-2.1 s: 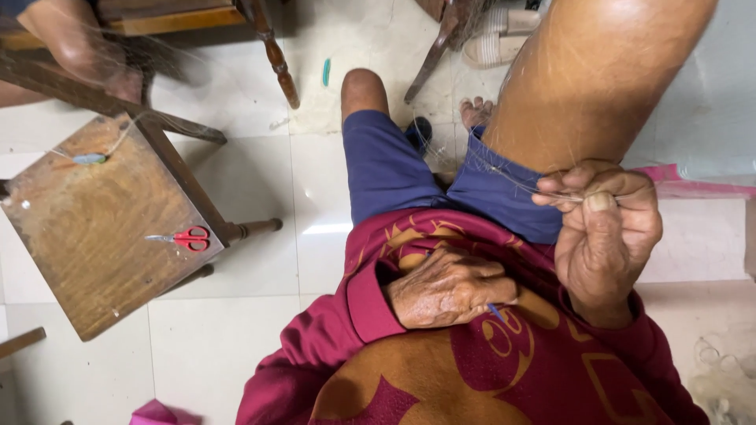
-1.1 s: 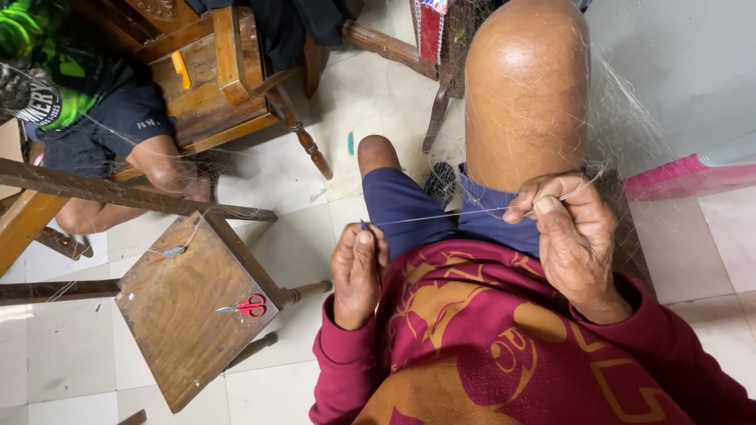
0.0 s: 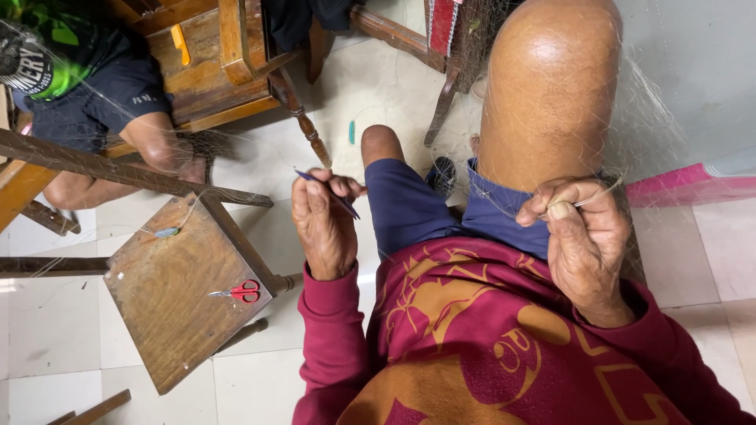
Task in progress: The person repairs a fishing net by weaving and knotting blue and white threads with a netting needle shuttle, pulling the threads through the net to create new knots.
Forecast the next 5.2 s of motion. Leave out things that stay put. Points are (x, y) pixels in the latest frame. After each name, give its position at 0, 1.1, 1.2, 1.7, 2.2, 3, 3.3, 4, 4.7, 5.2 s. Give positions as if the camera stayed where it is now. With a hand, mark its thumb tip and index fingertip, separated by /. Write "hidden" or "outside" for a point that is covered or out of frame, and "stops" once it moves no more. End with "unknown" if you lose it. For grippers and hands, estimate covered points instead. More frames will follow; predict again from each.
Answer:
blue netting needle shuttle: (327, 194) (497, 178) (502, 183) (506, 184) (478, 166) (488, 169) (487, 174) (515, 175) (526, 181) (509, 176)
translucent nylon fishing net: (614, 169) (599, 178) (603, 178) (606, 169) (610, 168) (610, 173) (612, 177) (603, 178) (593, 170) (600, 170)
left hand: (312, 184)/(329, 173) (499, 185)/(508, 178) (500, 189)/(507, 177) (499, 186)/(497, 178) (481, 175)/(488, 164) (475, 170)/(479, 157) (477, 175)/(480, 161) (495, 173)/(500, 159) (537, 190)/(542, 179) (533, 192)/(537, 173)
right hand: (556, 210)/(555, 202) (556, 216)/(556, 207) (555, 216)/(555, 208) (542, 215)/(542, 209) (543, 213)/(544, 206) (555, 215)/(556, 206) (548, 217)/(548, 209) (535, 217)/(534, 210) (517, 223)/(513, 209) (519, 215)/(511, 218)

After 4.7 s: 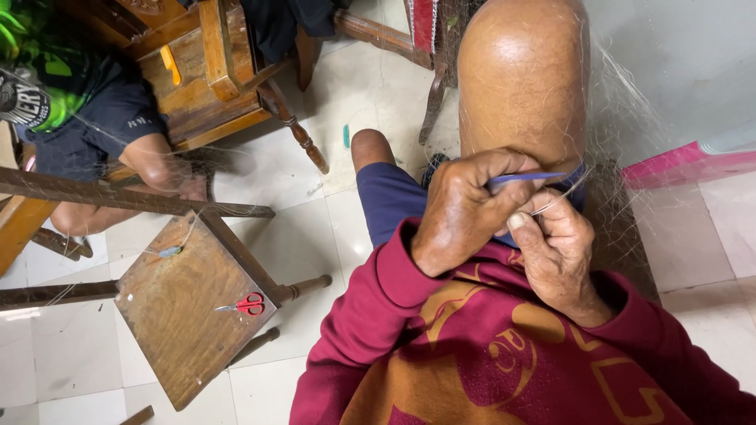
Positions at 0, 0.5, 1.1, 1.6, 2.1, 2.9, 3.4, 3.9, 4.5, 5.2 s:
blue netting needle shuttle: (520, 178) (503, 174) (506, 165) (504, 178) (500, 177) (493, 158) (509, 135) (526, 128) (534, 170) (530, 184)
translucent nylon fishing net: (591, 163) (597, 163) (598, 162) (598, 160) (600, 164) (603, 176) (603, 176) (599, 174) (600, 173) (598, 168)
left hand: (532, 187)/(535, 176) (528, 189)/(531, 169) (534, 178)/(536, 169) (535, 188)/(535, 183) (527, 194)/(526, 176) (467, 161)/(479, 143) (503, 138)/(514, 127) (528, 135)/(534, 125) (538, 153)/(540, 146) (517, 156)/(523, 157)
right hand: (515, 220)/(510, 206) (516, 213)/(508, 215) (516, 213)/(508, 217) (518, 210)/(513, 212) (524, 211)/(517, 215) (539, 220)/(539, 214) (535, 221)/(536, 215) (533, 221)/(533, 215) (535, 221)/(537, 215) (538, 216)/(535, 205)

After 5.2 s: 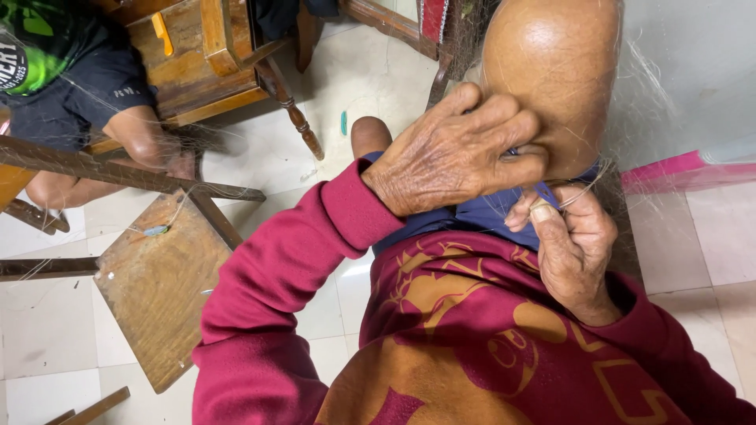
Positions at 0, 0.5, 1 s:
blue netting needle shuttle: (534, 181) (512, 166) (505, 169)
left hand: (521, 152)/(528, 153) (532, 162)/(540, 163) (521, 165)/(526, 157)

